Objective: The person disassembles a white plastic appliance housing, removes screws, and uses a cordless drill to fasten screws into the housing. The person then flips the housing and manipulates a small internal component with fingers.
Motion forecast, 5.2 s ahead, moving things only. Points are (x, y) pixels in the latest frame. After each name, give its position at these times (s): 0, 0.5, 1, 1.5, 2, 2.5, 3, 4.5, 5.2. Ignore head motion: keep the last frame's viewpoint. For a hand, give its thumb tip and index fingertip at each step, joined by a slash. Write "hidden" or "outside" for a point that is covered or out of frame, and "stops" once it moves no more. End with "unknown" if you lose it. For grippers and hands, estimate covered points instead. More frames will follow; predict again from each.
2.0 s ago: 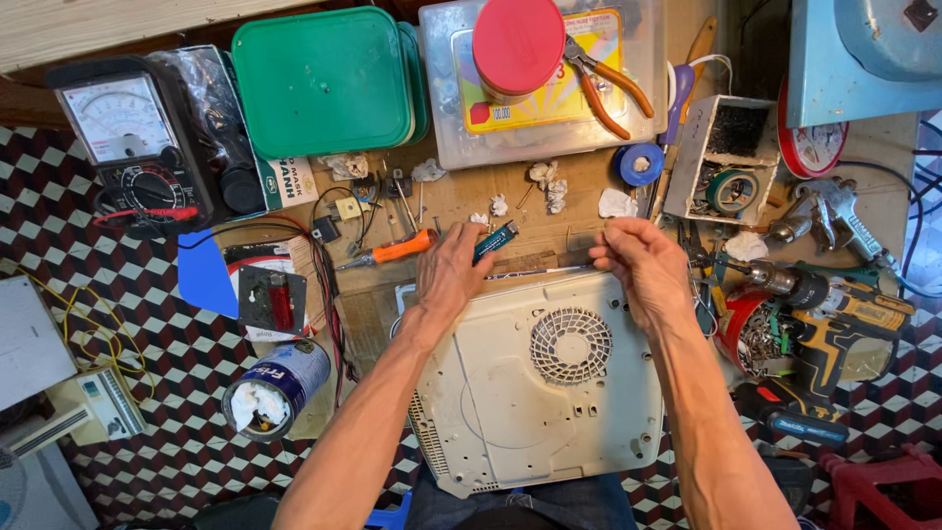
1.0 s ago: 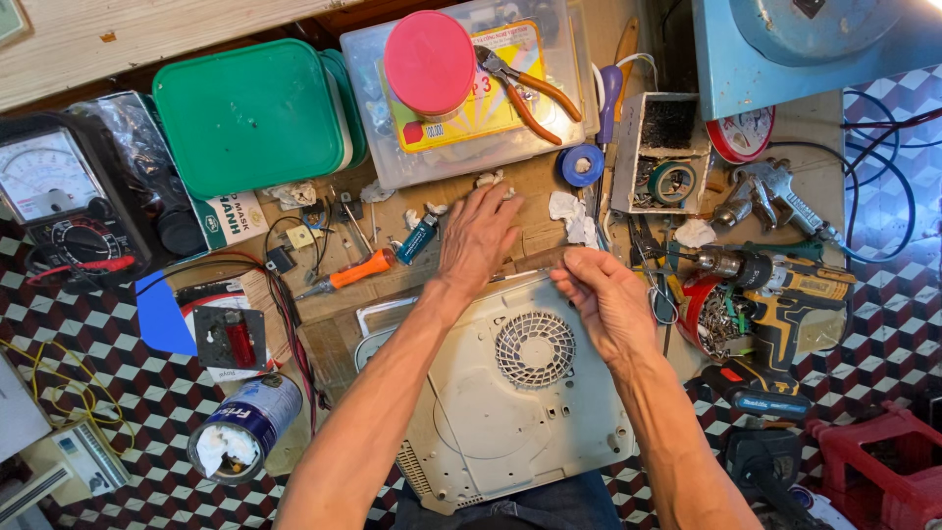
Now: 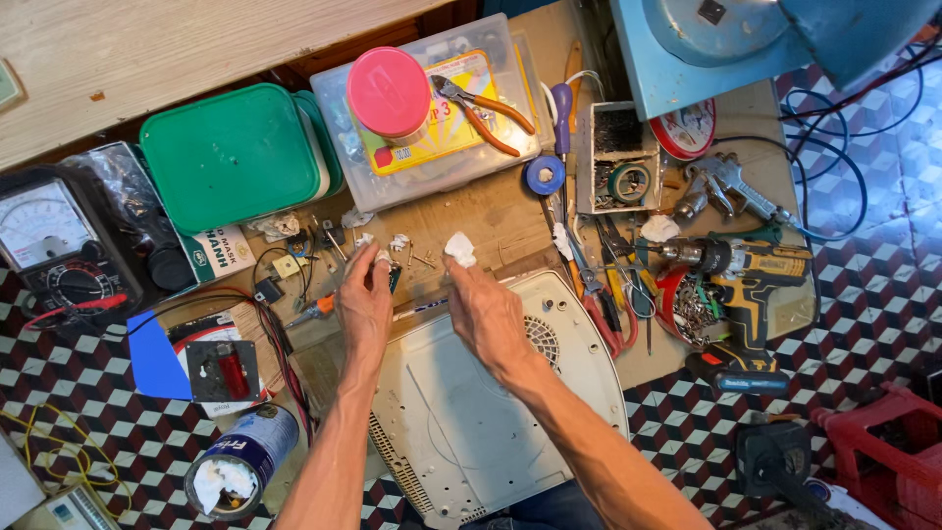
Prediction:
crumpled white tissue: (459, 249) (478, 256) (474, 258) (479, 213) stops
small white tissue scrap: (561, 240) (583, 238) (490, 249) (478, 263) stops
tiny component with wire leads: hidden hidden hidden hidden (606, 433) (587, 453) (586, 467) hidden hidden
left hand: (382, 258)/(372, 240) (584, 251)/(580, 227) (494, 260)/(479, 248) (470, 225)/(453, 203) (601, 447)/(608, 431) (575, 465)/(581, 444) (577, 483)/(582, 456) (504, 458)/(518, 451) (466, 522)/(475, 480)
right hand: (456, 294)/(449, 262) (606, 377)/(603, 372) (647, 357)/(638, 352) (660, 362)/(651, 358) (619, 427)/(606, 424) (602, 464)/(588, 445) (603, 469)/(586, 453) (690, 357)/(686, 345) (549, 446)/(539, 396)

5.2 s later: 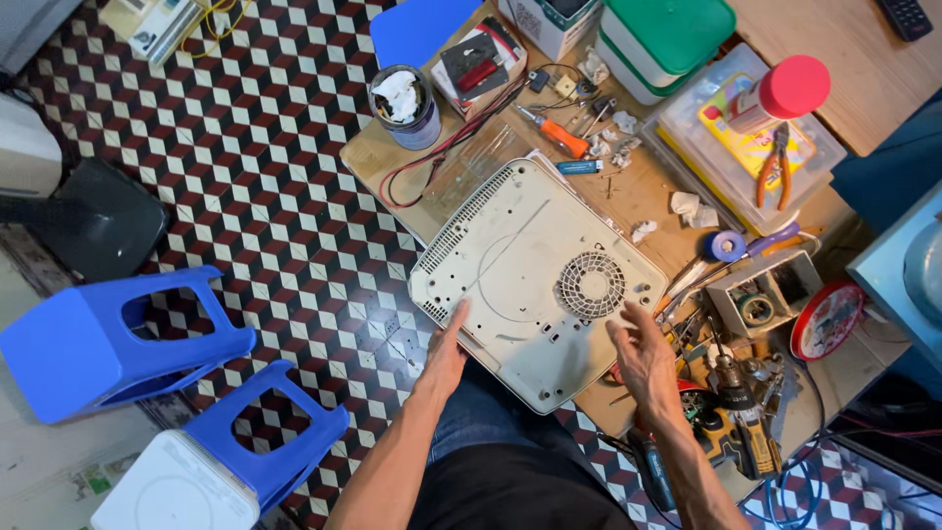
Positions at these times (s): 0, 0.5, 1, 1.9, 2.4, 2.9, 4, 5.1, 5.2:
white plastic appliance housing: (536, 283) (527, 298) (481, 277) (498, 245) (531, 250) (535, 245) (581, 235) stops
blue solder spool: (726, 246) (726, 246) (726, 246) (726, 246) (726, 246) (726, 246) (726, 246) (771, 241) (773, 241)
red-handled scissors: (686, 323) (686, 323) (686, 323) (686, 323) (686, 323) (686, 323) (697, 362) (717, 342) (726, 331)
left hand: (459, 309)/(471, 309) (472, 335)/(479, 336) (429, 274)/(417, 278) (475, 208)/(462, 191) (530, 198)/(515, 188) (536, 190)/(513, 180) (650, 237)/(652, 220) (766, 254)/(796, 228) (770, 253)/(796, 223)
right hand: (611, 323)/(625, 304) (580, 234)/(596, 238) (571, 226)/(575, 248) (585, 299)/(576, 312) (623, 335)/(641, 322) (629, 332)/(643, 329) (713, 398)/(712, 389) (713, 375)/(730, 372) (718, 372)/(749, 372)

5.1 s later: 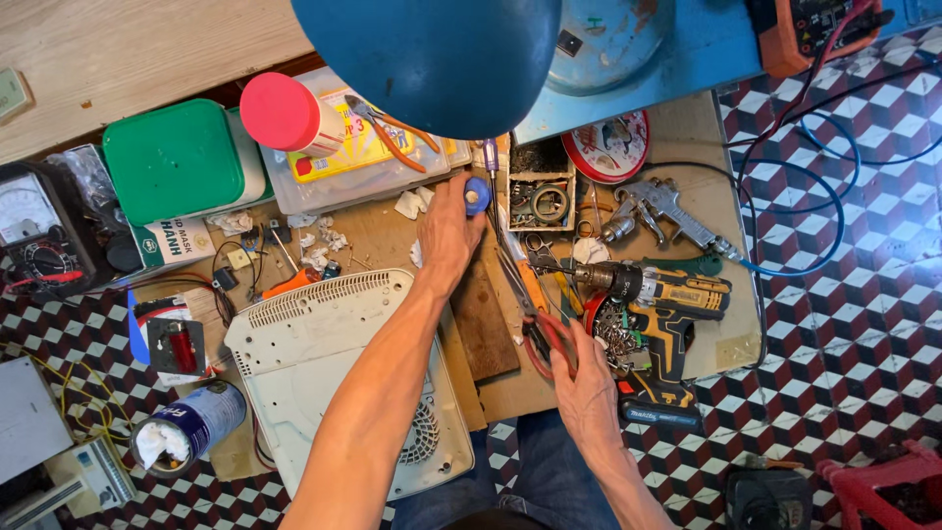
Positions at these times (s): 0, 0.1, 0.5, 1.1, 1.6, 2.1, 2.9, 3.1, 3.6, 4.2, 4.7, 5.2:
blue solder spool: (473, 196) (466, 204) (405, 226) (352, 169) stops
red-handled scissors: (536, 318) (528, 307) (530, 310) (515, 316) (516, 328) stops
yellow and black cordless drill: (670, 303) (670, 303) (670, 303) (670, 303) (670, 303) (670, 303) (670, 303) (670, 303) (670, 303) (670, 303) (653, 293) (741, 274)
orange-handled cutting pliers: (387, 130) (387, 130) (387, 130) (387, 130) (398, 129) (391, 134) (379, 151) stops
tiny component with wire leads: hidden hidden hidden hidden hidden hidden (431, 287) (435, 291) (440, 296) (432, 324) hidden hidden
left hand: (480, 213)/(468, 172) (473, 220)/(455, 179) (420, 248)/(386, 205) (384, 189)/(329, 148) (398, 394)/(355, 360) (375, 378)/(340, 347) (424, 304)/(428, 281) (426, 305)/(430, 285) (433, 311)/(438, 293) (431, 331)/(440, 328) (435, 399)/(435, 390) (466, 397)/(467, 389)
right hand: (558, 354)/(575, 323) (556, 351)/(581, 313) (547, 348)/(565, 311) (500, 331)/(507, 301) (402, 149)/(396, 131) (404, 155)/(408, 154) (445, 284)/(443, 296) (454, 290)/(449, 293) (470, 297)/(450, 295) (625, 349)/(611, 339) (635, 340)/(672, 325) (693, 320)/(720, 318)

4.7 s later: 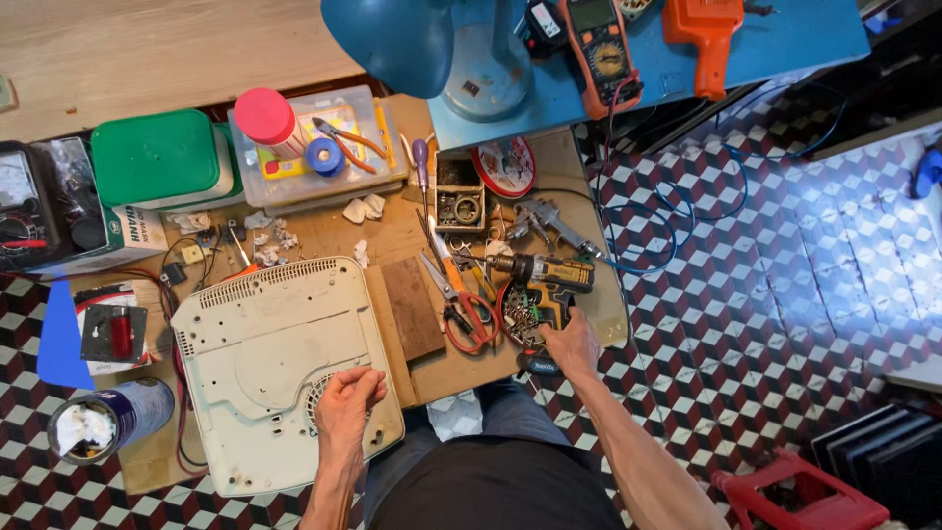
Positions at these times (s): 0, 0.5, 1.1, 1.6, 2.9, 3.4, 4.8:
yellow and black cordless drill: (553, 283) (623, 272) (638, 277) (590, 271) (535, 330) stops
left hand: (371, 373)/(370, 370) (399, 369)/(401, 367) (397, 392)/(400, 389) (418, 391)/(423, 386) (433, 398)/(441, 395) (435, 402)/(441, 398) (431, 375)/(433, 368)
right hand: (543, 322)/(570, 309) (587, 307)/(607, 307) (597, 310)/(628, 306) (561, 295)/(588, 285) (534, 301)/(532, 291) (516, 312)/(517, 305) (526, 309)/(528, 307)

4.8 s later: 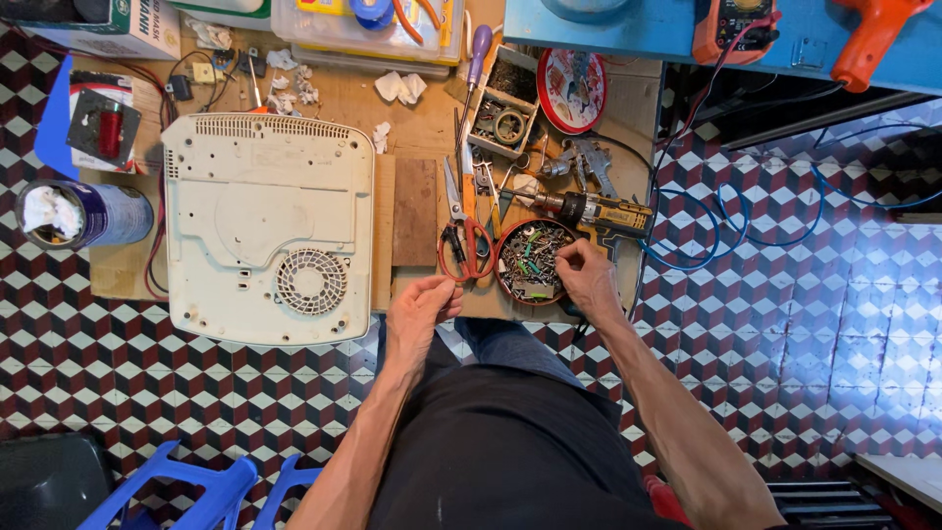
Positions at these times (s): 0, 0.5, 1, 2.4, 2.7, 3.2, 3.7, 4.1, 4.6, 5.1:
tiny component with wire leads: hidden (481, 252) (480, 208) (497, 69) (501, 53) (469, 37) (470, 41) (505, 77) (550, 173) (525, 205)
left hand: (445, 285)/(448, 280) (470, 261)/(475, 252) (466, 219)/(469, 208) (486, 75)/(463, 41) (489, 64)/(446, 16) (467, 58)/outside (465, 59)/outside (504, 98)/(496, 63) (534, 178)/(541, 167) (513, 208)/(511, 206)
right hand: (559, 260)/(562, 258) (564, 255)/(562, 254) (514, 198)/(509, 192) (516, 85)/(524, 57) (517, 70)/(524, 43) (494, 55)/(509, 22) (492, 56)/(506, 26) (526, 98)/(538, 62) (562, 183)/(572, 145) (580, 224)/(579, 209)

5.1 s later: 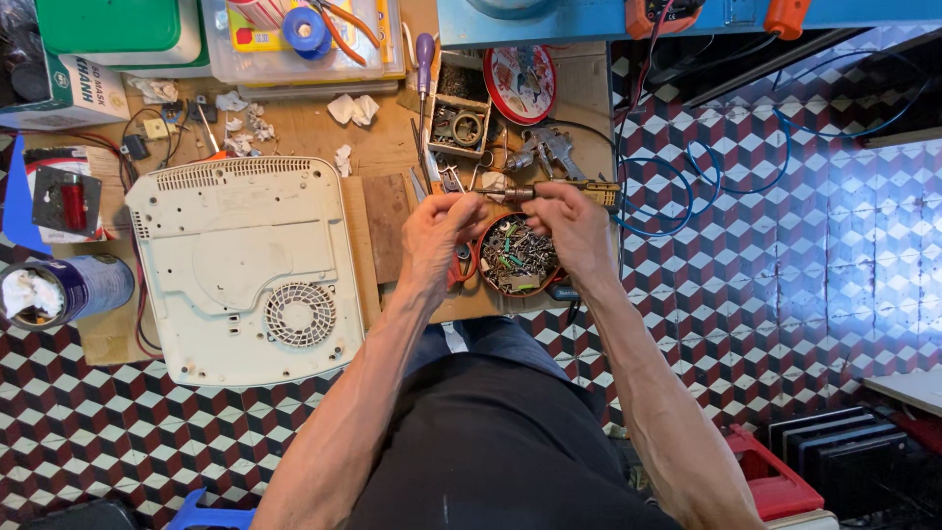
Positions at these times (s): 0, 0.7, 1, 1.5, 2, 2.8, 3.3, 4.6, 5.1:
tiny component with wire leads: (483, 194) hidden hidden hidden hidden (378, 205) (399, 182) (368, 200) (388, 179)
left hand: (471, 199)/(470, 198) (427, 290)/(433, 286) (439, 293)/(443, 290) (438, 290)/(443, 289) (431, 291)/(438, 288) (356, 209)/(371, 203) (378, 177)/(394, 175) (354, 206)/(367, 202) (371, 179)/(377, 158)
right hand: (540, 203)/(537, 190) (523, 245)/(528, 232) (520, 239)/(526, 240) (519, 230)/(518, 219) (523, 240)/(522, 231) (410, 213)/(410, 200) (407, 191)/(421, 167) (446, 183)/(428, 186) (410, 183)/(418, 166)

